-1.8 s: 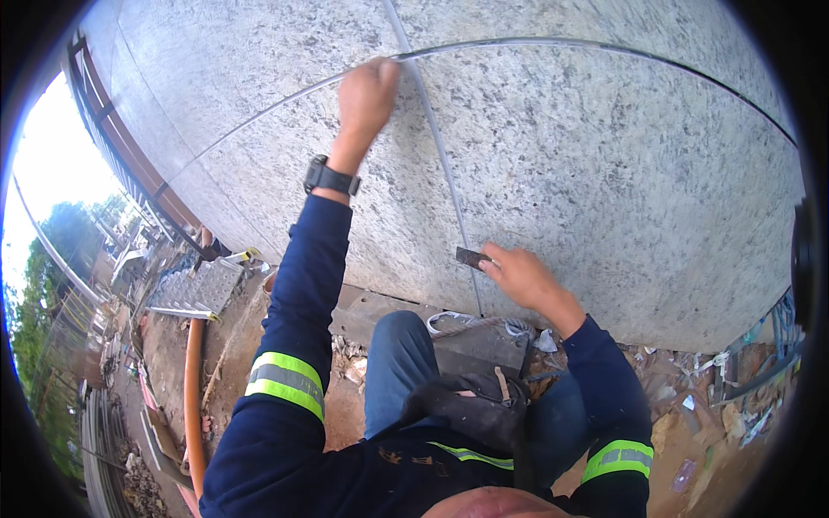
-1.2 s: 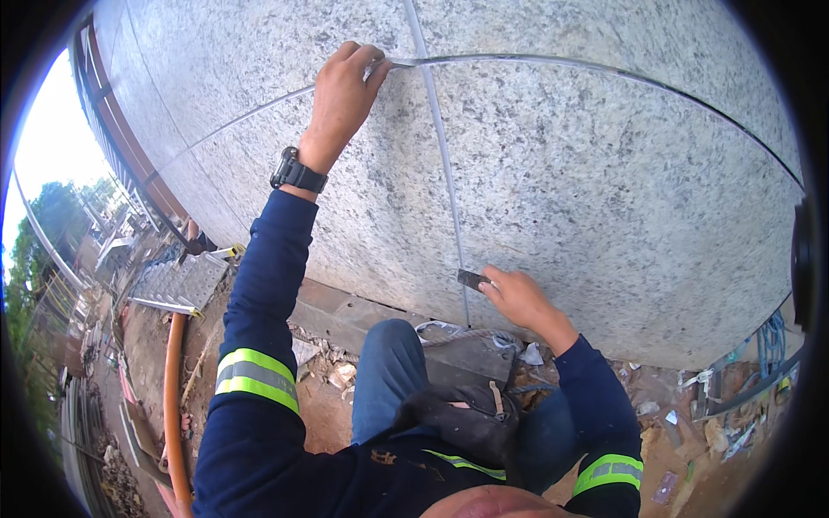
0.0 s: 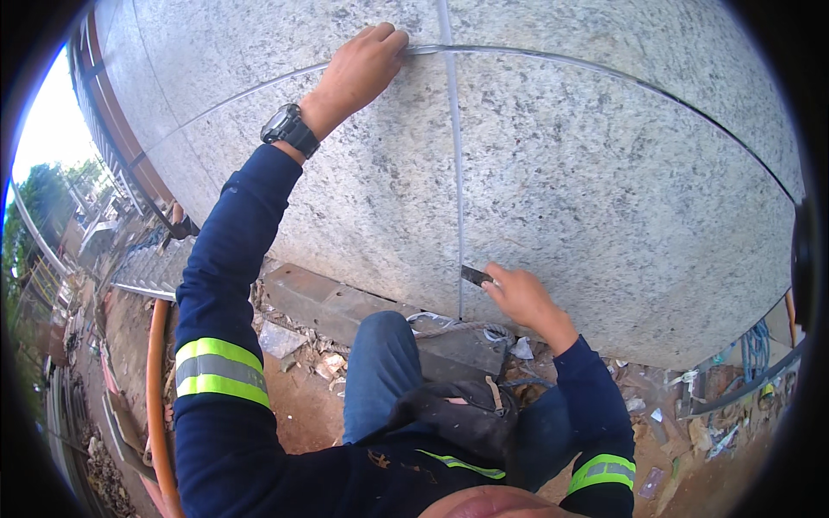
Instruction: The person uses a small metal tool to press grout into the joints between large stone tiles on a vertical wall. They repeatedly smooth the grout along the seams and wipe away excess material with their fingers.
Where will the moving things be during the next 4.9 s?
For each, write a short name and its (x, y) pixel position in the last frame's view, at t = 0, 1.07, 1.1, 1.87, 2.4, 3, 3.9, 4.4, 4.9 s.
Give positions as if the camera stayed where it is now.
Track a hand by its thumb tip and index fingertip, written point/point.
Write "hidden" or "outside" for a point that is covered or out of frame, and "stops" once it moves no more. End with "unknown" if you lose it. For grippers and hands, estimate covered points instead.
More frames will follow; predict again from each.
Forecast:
small flat metal scraper blade: (478, 277) (479, 286) (480, 285) (483, 281) (491, 279) (491, 282) (484, 274) (502, 247) (523, 257)
strip of excess gray sealant: (416, 49) (428, 69) (430, 68) (420, 109) (386, 275) hidden hidden hidden hidden
left hand: (403, 54)/(399, 43) (432, 79)/(422, 63) (433, 82)/(423, 66) (419, 130)/(412, 111) (394, 275)/(396, 267) (400, 146)/(393, 142) (426, 39)/(412, 38) (411, 38)/(412, 32) (393, 80)/(405, 49)
right hand: (486, 286)/(489, 275) (487, 294)/(489, 282) (488, 294)/(489, 281) (492, 290)/(494, 279) (498, 289)/(500, 277) (498, 291)/(502, 281) (496, 285)/(496, 272) (506, 260)/(509, 247) (524, 268)/(529, 256)

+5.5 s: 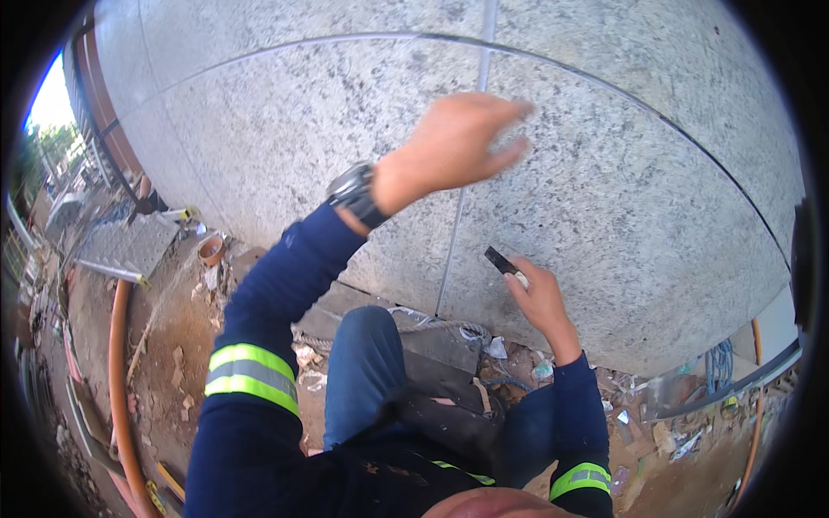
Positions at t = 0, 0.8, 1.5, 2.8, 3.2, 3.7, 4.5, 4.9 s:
small flat metal scraper blade: (504, 265) (464, 24) (462, 29) (493, 36) (465, 29) (489, 35) (462, 31) (453, 22)
left hand: (515, 140)/(525, 110) (454, 198)/(448, 167) (450, 196)/(445, 165) stops
right hand: (514, 273)/(516, 260) (475, 36)/(480, 28) (462, 23)/(480, 21) (488, 39)/(504, 38) (473, 32)/(490, 30) (485, 33)/(504, 32) (460, 31)/(477, 25) (462, 31)/(463, 21)

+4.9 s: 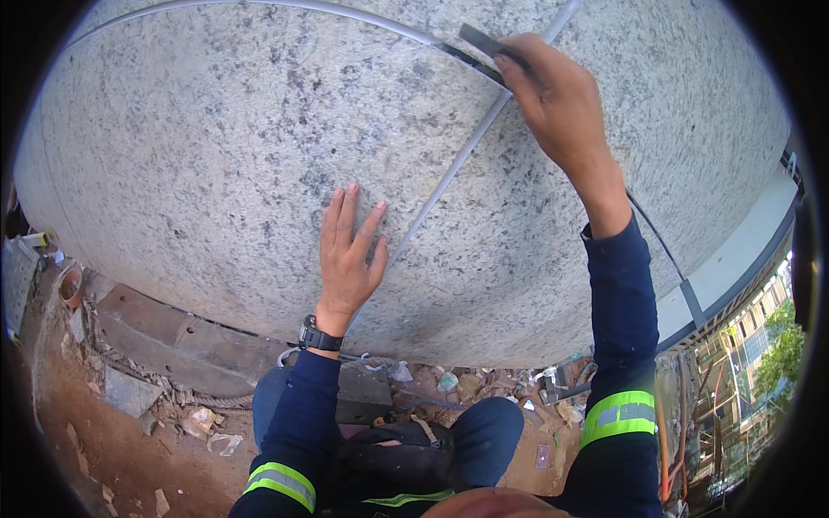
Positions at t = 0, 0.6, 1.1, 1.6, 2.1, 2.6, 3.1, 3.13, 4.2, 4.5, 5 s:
small flat metal scraper blade: (488, 45) (459, 56) (477, 55) (463, 57) (459, 51) (454, 51) (462, 57) (457, 53) (420, 89) (421, 83) (399, 82)
right hand: (497, 61)/(501, 50) (470, 70)/(468, 57) (494, 71)/(499, 65) (482, 70)/(482, 61) (482, 64)/(486, 60) (482, 64)/(482, 60) (485, 77)/(484, 62) (482, 78)/(480, 61) (438, 77)/(424, 63) (437, 71)/(418, 58) (422, 76)/(408, 65)

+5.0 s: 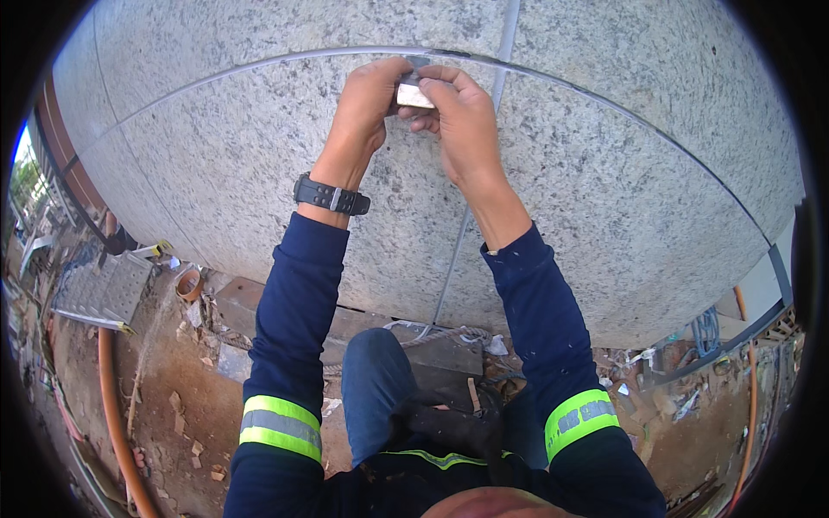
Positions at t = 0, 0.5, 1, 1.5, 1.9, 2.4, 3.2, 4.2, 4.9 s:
small flat metal scraper blade: (414, 88) (411, 85) (418, 85) (417, 79) (411, 73) (427, 84) (418, 83) (410, 81) (444, 118)
left hand: (403, 61)/(411, 70) (405, 61)/(414, 69) (409, 61)/(419, 68) (407, 60)/(418, 67) (407, 58)/(420, 64) (415, 62)/(425, 70) (406, 63)/(414, 74) (405, 62)/(401, 79) (408, 61)/(401, 42)
right hand: (424, 81)/(416, 74) (421, 78)/(415, 72) (429, 77)/(424, 71) (415, 89)/(425, 68) (416, 72)/(424, 63) (430, 93)/(434, 70) (417, 98)/(430, 82) (406, 91)/(410, 97) (450, 132)/(442, 142)

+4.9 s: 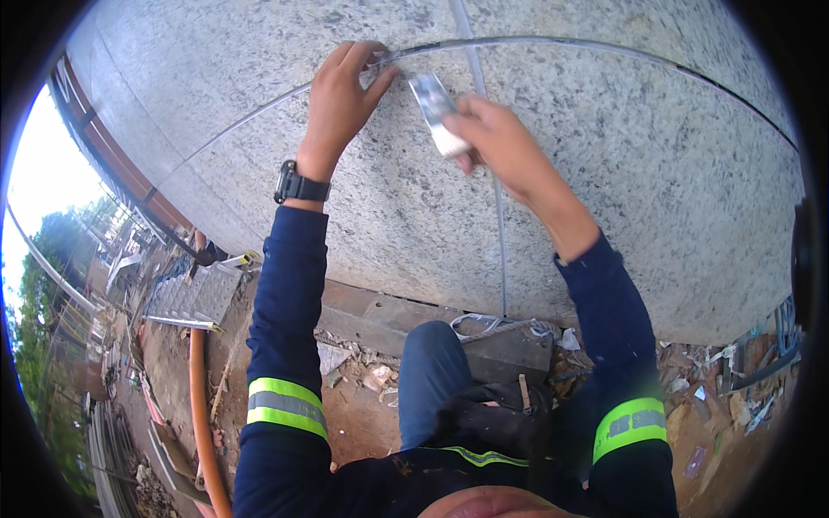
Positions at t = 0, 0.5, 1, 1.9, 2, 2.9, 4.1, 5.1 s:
small flat metal scraper blade: (438, 113) (531, 268) (529, 267) (538, 274) (539, 274) (485, 65) (434, 38) (418, 28)
left hand: (395, 67)/(381, 51) (395, 53)/(372, 45) (392, 53)/(364, 63) (364, 76)/(359, 82) (366, 78)/(361, 84) (518, 238)/(511, 245) (544, 268)/(535, 270) (418, 80)/(400, 87)
right hand: (444, 125)/(445, 136) (538, 277)/(540, 279) (540, 279)/(546, 278) (548, 284)/(554, 285) (548, 284)/(554, 284) (501, 82)/(515, 78) (439, 46)/(447, 41) (433, 30)/(444, 18)

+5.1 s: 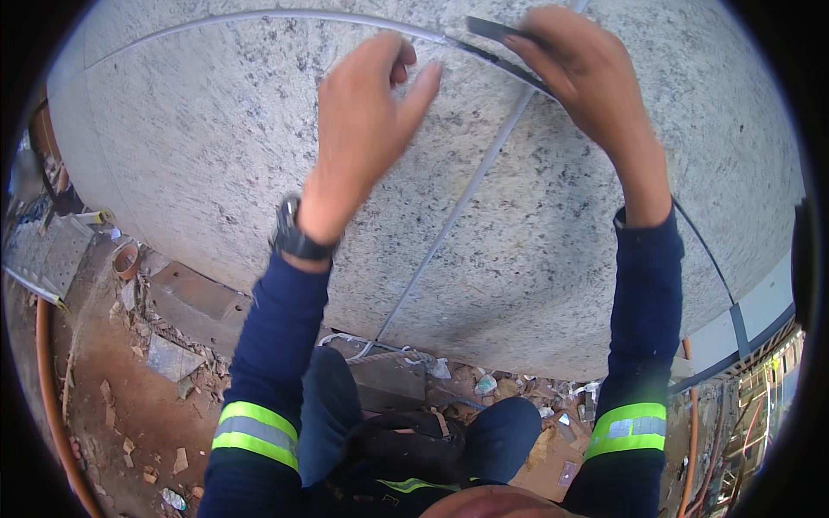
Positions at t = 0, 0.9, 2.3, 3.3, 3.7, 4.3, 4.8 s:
small flat metal scraper blade: (499, 32) (511, 326) (481, 58) (458, 50) (470, 53) (475, 46) (452, 28)
left hand: (443, 80)/(409, 75) (400, 123)/(380, 136) (424, 366)/(420, 357) (428, 371)/(426, 361) (426, 370)/(425, 359) (429, 369)/(428, 360) (427, 364)/(426, 362)
right hand: (517, 48)/(533, 44) (511, 328)/(514, 332) (520, 74)/(503, 57) (495, 73)/(475, 60) (510, 64)/(487, 51) (492, 52)/(480, 38) (479, 32)/(491, 29)

